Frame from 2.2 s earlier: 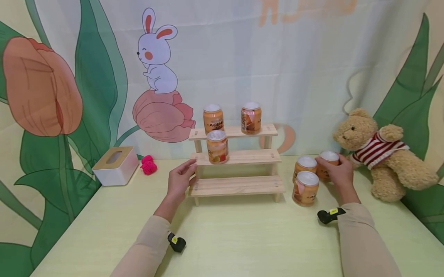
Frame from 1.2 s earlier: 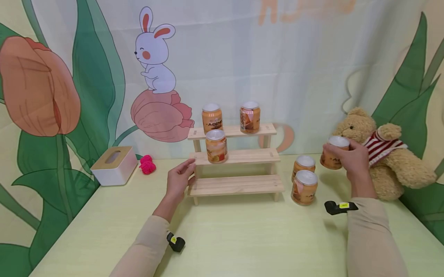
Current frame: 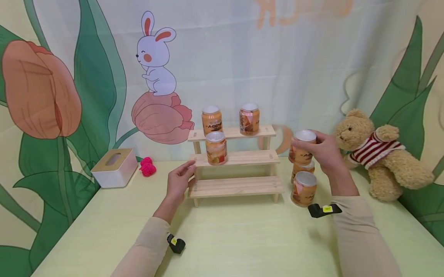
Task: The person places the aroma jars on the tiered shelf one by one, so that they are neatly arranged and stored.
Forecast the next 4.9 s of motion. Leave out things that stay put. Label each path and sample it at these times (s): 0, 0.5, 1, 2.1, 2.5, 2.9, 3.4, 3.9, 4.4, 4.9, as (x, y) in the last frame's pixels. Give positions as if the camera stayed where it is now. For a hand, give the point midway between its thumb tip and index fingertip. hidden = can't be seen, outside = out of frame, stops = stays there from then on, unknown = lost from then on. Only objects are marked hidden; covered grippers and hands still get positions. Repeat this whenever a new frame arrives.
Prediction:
orange aroma can with white lid: (302, 148) (284, 151) (268, 158) (259, 157) (257, 153) (254, 149) (253, 147) stops
right hand: (290, 138) (273, 142) (256, 149) (248, 147) (248, 143) (250, 140) (249, 139) (249, 138) (256, 140) (269, 134)

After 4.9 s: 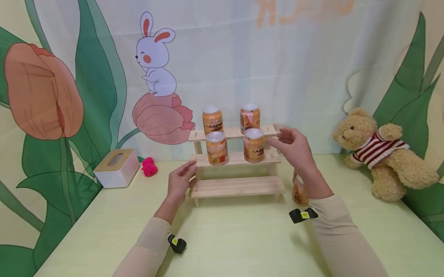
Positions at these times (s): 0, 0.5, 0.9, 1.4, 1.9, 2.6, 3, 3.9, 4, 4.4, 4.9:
orange aroma can with white lid: (305, 168) (305, 168) (305, 168) (305, 168) (305, 168) (305, 167) (307, 166) (311, 162) (311, 160) (312, 154) (303, 148)
right hand: (270, 134) (288, 128) (301, 133) (302, 143) (297, 151) (298, 155) (299, 158) (303, 153) (304, 150) (305, 143) (295, 139)

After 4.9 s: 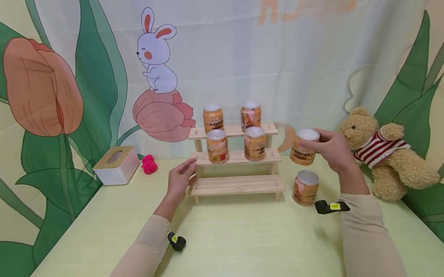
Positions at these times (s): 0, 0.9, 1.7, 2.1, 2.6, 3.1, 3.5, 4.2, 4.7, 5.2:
orange aroma can with white lid: (305, 147) (261, 160) (231, 177) (227, 178) (225, 176) stops
right hand: (297, 138) (254, 149) (227, 165) (222, 167) (221, 165) (222, 164) (225, 162) (245, 154) (265, 156) (288, 159)

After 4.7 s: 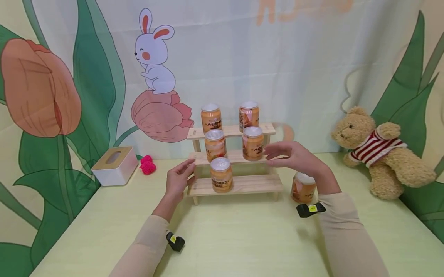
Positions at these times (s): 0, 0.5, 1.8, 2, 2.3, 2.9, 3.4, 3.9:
orange aroma can with white lid: (303, 188) (303, 188) (303, 187) (304, 187) (305, 183) (308, 173) (295, 168) (277, 166)
right hand: (263, 156) (286, 158) (294, 178) (294, 178) (296, 175) (298, 162) (286, 158) (269, 157)

